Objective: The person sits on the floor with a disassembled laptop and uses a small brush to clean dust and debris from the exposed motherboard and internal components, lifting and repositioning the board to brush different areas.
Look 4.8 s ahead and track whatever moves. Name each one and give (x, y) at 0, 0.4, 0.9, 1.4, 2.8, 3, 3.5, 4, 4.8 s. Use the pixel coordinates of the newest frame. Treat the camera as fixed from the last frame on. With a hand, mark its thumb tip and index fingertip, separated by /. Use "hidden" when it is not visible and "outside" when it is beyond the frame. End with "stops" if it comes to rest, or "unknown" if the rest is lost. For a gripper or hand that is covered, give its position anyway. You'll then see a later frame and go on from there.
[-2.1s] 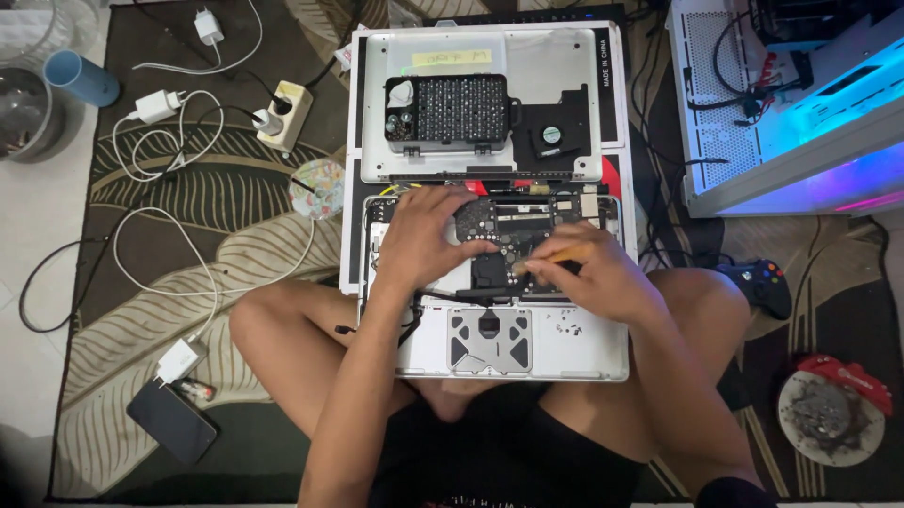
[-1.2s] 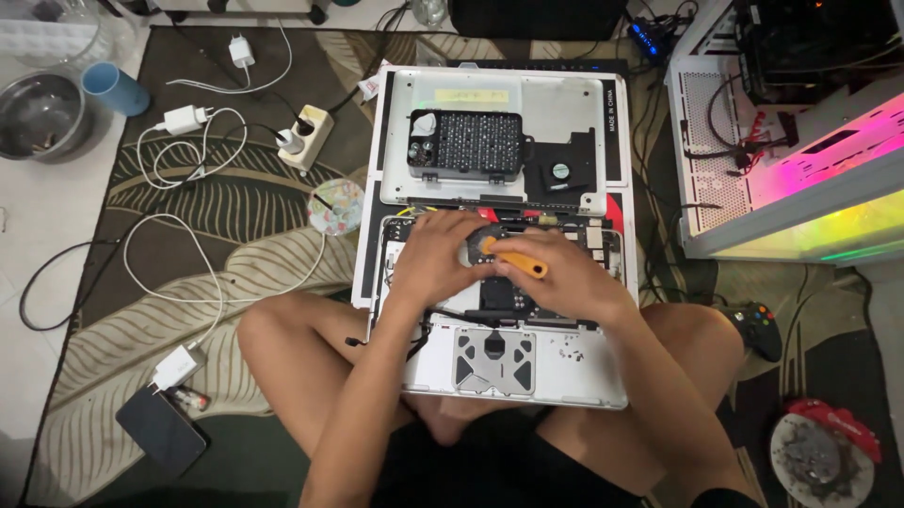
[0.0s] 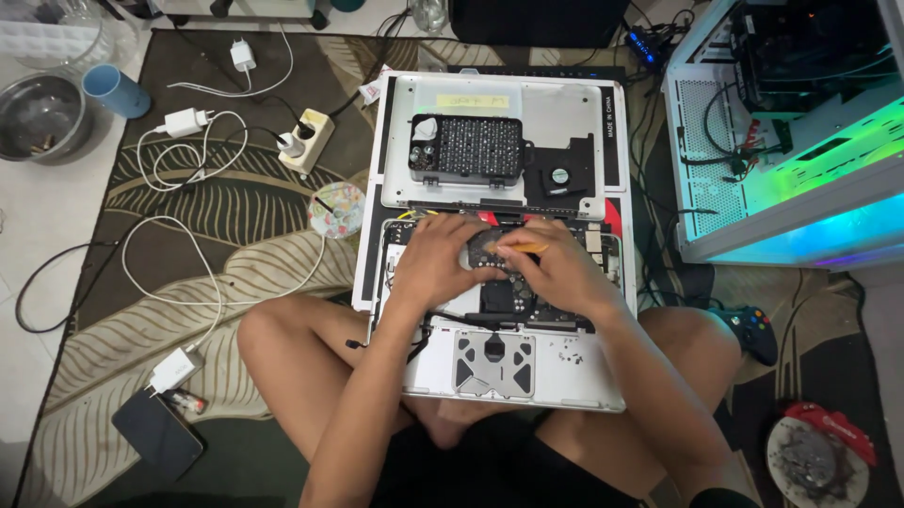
small orange-handled brush: (518, 248) (523, 252) (524, 256) (539, 251) (571, 255) (557, 263) (560, 280) (581, 257) (608, 243)
right hand: (505, 254)/(498, 252) (509, 256)/(503, 257) (509, 260)/(506, 268) (521, 255)/(526, 271) (552, 256)/(557, 282) (548, 260)/(552, 285) (543, 282)/(544, 299) (566, 252)/(564, 274) (592, 243)/(591, 273)

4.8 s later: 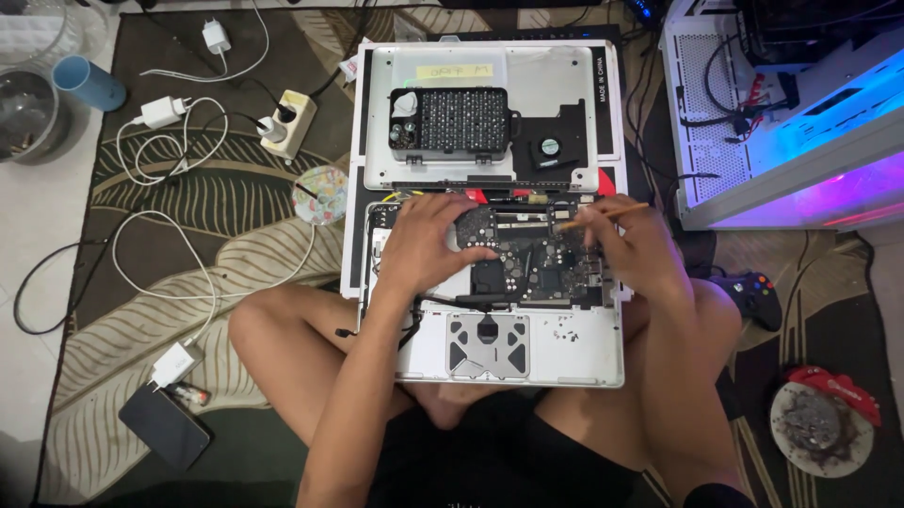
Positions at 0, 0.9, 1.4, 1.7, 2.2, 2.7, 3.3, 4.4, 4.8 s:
small orange-handled brush: (602, 216) (605, 220) (599, 225) (601, 225) (570, 243) (587, 248) (617, 218) (585, 212) (587, 207)
left hand: (490, 260)/(475, 207) (489, 260)/(476, 207) (489, 260)/(475, 206) (489, 260)/(475, 206) (487, 259)/(473, 206) (486, 260)/(474, 207) (490, 257)/(474, 204) (490, 251)/(473, 196) (481, 238)/(469, 180)
right hand: (584, 216)/(585, 248) (591, 219)/(592, 250) (578, 223)/(586, 258) (582, 226)/(590, 261) (548, 247)/(563, 278) (566, 256)/(580, 280) (592, 221)/(580, 229) (572, 219)/(565, 200) (579, 216)/(567, 201)

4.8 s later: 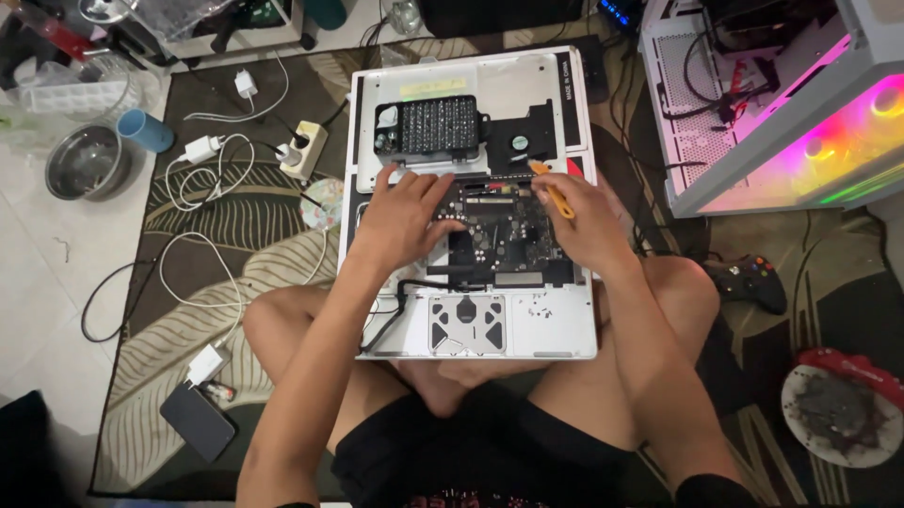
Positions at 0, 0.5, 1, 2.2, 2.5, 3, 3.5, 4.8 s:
small orange-handled brush: (552, 190) (555, 193) (612, 194) (666, 196) (677, 181) (617, 191) (606, 199) (604, 202)
black laptop motherboard: (494, 227) (514, 209) (565, 207) (612, 207) (630, 186) (556, 199) (524, 209) (511, 230)
left hand: (460, 228)/(447, 176) (506, 206)/(488, 136) (617, 173)/(572, 116) (692, 180)/(662, 111) (660, 153)/(633, 83) (474, 158)/(486, 167) (451, 168)/(462, 181) (451, 205)/(447, 178)
right hand: (546, 199)/(533, 186) (547, 199)/(536, 185) (598, 217)/(587, 186) (646, 166)/(652, 171) (666, 159)/(662, 169) (597, 169)/(598, 171) (606, 178)/(590, 191) (577, 194)/(578, 197)

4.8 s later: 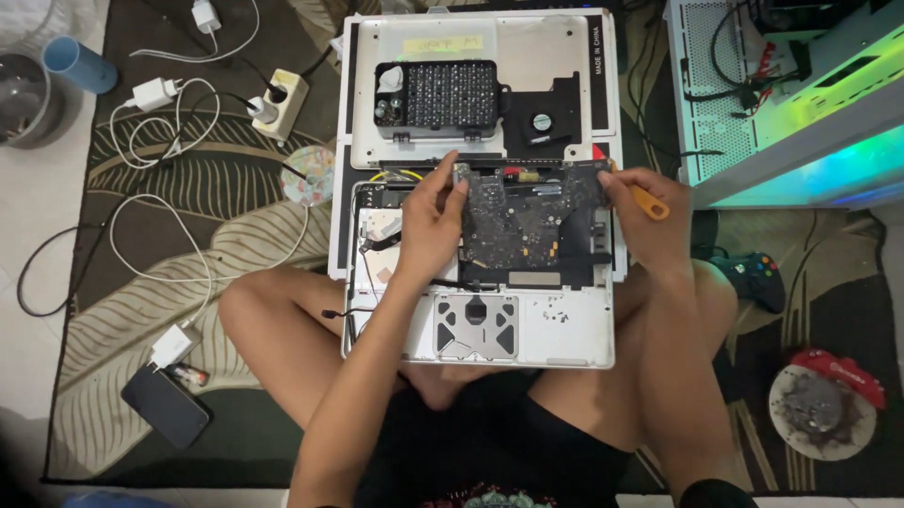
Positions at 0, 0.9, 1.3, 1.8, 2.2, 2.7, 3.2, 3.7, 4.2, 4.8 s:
small orange-handled brush: (636, 190) (622, 192) (623, 185) (662, 170) (648, 168) (655, 171) (645, 178) (636, 187) (635, 180) (604, 194)
left hand: (464, 185)/(460, 152) (467, 188)/(470, 154) (486, 185)/(472, 157) (489, 186)/(473, 158) (488, 182)/(474, 158) (510, 199)/(495, 159) (479, 194)/(469, 161) stops
right hand: (606, 178)/(607, 182) (588, 188)/(603, 184) (591, 181)/(603, 178) (639, 164)/(633, 156) (643, 161)/(618, 170) (648, 161)/(625, 170) (639, 165)/(615, 187) (628, 174)/(610, 200) (611, 170)/(597, 190) (588, 188)/(577, 214)

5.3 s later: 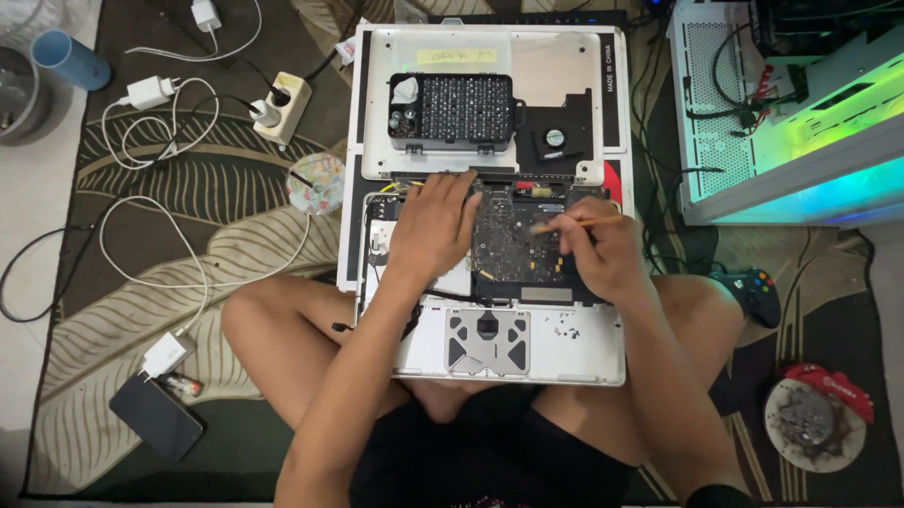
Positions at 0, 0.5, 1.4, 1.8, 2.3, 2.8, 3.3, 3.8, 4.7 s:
small orange-handled brush: (578, 223) (545, 208) (529, 211) (525, 227) (532, 247) (531, 256) (536, 252) (537, 253) (543, 260)
left hand: (477, 198)/(474, 171) (458, 210)/(474, 168) (464, 203)/(476, 171) (487, 206)/(474, 179) (488, 205)/(476, 192) (485, 201)/(471, 193) stops
right hand: (562, 215)/(555, 232) (531, 206)/(522, 214) (510, 216)/(501, 216) (509, 229)/(503, 238) (512, 244)/(508, 260) (516, 257)/(508, 266) (520, 250)/(511, 261) (523, 253)/(515, 270) (529, 264)/(531, 287)

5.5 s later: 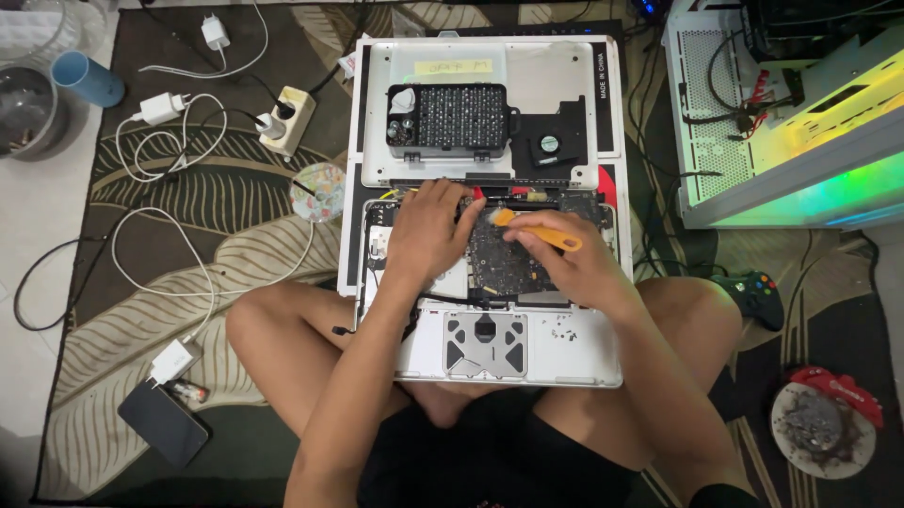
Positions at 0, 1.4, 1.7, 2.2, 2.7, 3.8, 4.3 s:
small orange-handled brush: (537, 231) (571, 243) (578, 240) (578, 235) (574, 246) (580, 242) (582, 246)
right hand: (520, 235)/(505, 226) (552, 247)/(553, 271) (556, 247)/(558, 272) (560, 234)/(555, 260) (555, 245)/(551, 270) (564, 237)/(566, 269) (566, 240)/(572, 275)

